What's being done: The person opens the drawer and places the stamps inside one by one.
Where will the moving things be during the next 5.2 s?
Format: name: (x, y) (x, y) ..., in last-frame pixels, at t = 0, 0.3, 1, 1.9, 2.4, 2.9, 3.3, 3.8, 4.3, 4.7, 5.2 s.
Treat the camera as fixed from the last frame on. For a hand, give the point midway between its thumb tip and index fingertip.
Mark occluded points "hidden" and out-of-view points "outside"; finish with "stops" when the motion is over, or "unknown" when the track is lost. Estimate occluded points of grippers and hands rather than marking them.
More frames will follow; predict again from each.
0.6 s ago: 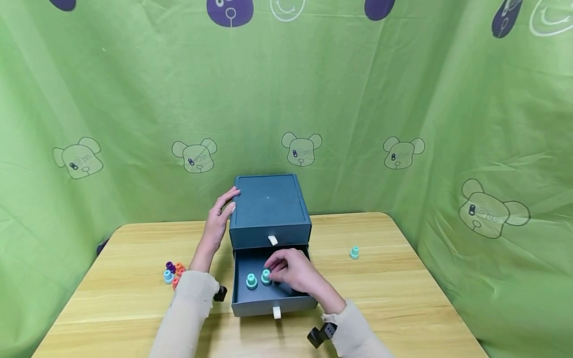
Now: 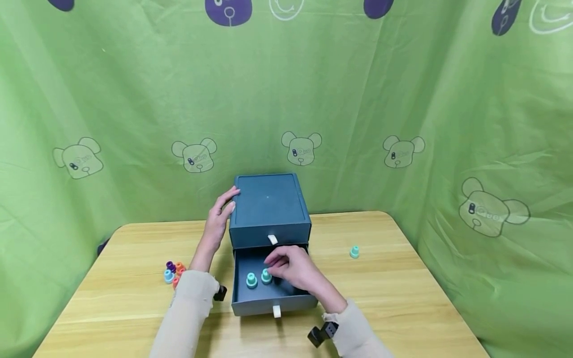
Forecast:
mint green stamp: (355, 252) (355, 252) (355, 252) (355, 252) (355, 252) (355, 252) (352, 254) (353, 254) (352, 252) (348, 249) (342, 245)
right hand: (282, 267) (284, 259) (316, 240) (360, 227) (370, 231) (366, 241) (365, 248) (368, 248) (369, 246) (364, 243) (359, 238)

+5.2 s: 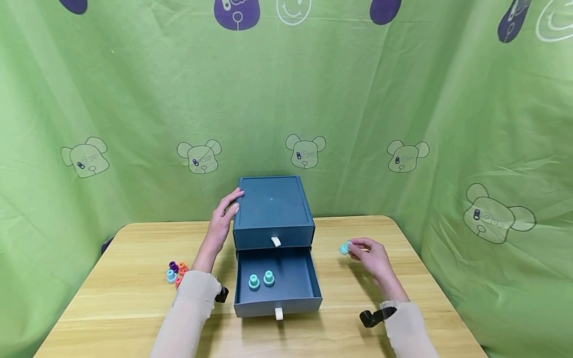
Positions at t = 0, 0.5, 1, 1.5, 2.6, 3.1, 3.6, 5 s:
mint green stamp: (346, 249) (337, 244) (328, 244) (316, 247) (284, 263) (271, 277) (267, 287) (269, 294)
right hand: (362, 242) (354, 238) (345, 237) (334, 241) (301, 258) (288, 271) (283, 282) (284, 290)

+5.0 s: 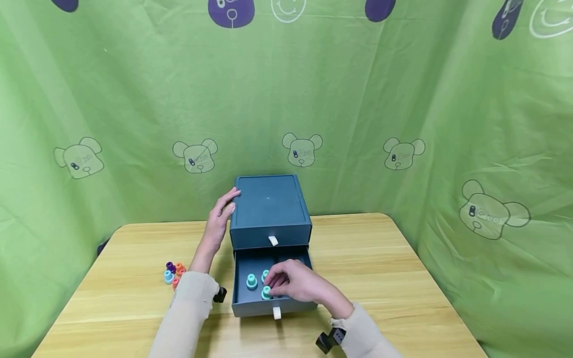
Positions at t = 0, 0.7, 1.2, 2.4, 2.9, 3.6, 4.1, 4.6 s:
mint green stamp: (267, 292) (267, 292) (267, 292) (267, 292) (267, 292) (266, 290) (266, 286) (266, 279)
right hand: (282, 288) (285, 279) (296, 278) (294, 315) (290, 314) (288, 309) (288, 304) (289, 296)

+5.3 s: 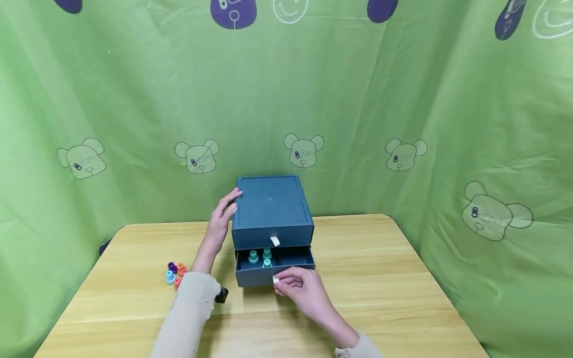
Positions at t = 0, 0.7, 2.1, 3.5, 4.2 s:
dark blue drawer with white tab: (275, 270) (274, 265) (273, 258) stops
right hand: (289, 280) (288, 269) (287, 259) (295, 264) (287, 276)

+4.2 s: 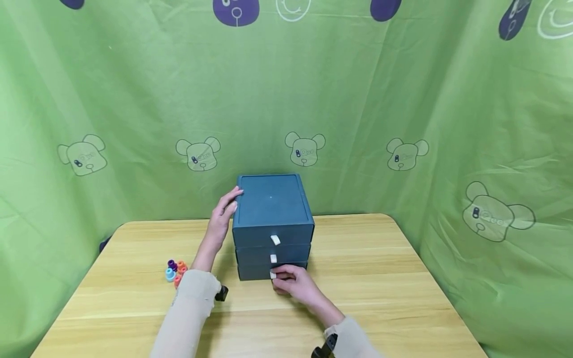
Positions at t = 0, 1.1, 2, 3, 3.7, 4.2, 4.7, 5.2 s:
dark blue drawer with white tab: (273, 272) (273, 274) (273, 281) (274, 291) (275, 295) stops
left hand: (254, 196) (254, 196) (254, 196) (254, 197) (253, 197) (254, 197) (254, 197) (247, 207)
right hand: (287, 275) (286, 276) (287, 292) (288, 310) (289, 320) stops

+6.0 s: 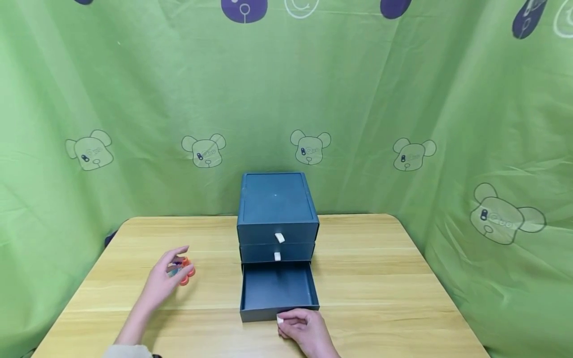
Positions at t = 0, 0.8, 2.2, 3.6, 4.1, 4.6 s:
red stamp: (184, 280) (183, 276) (205, 274) (272, 277) (286, 278) (292, 284)
left hand: (206, 255) (205, 271) (222, 267) (285, 272) (299, 272) (305, 278)

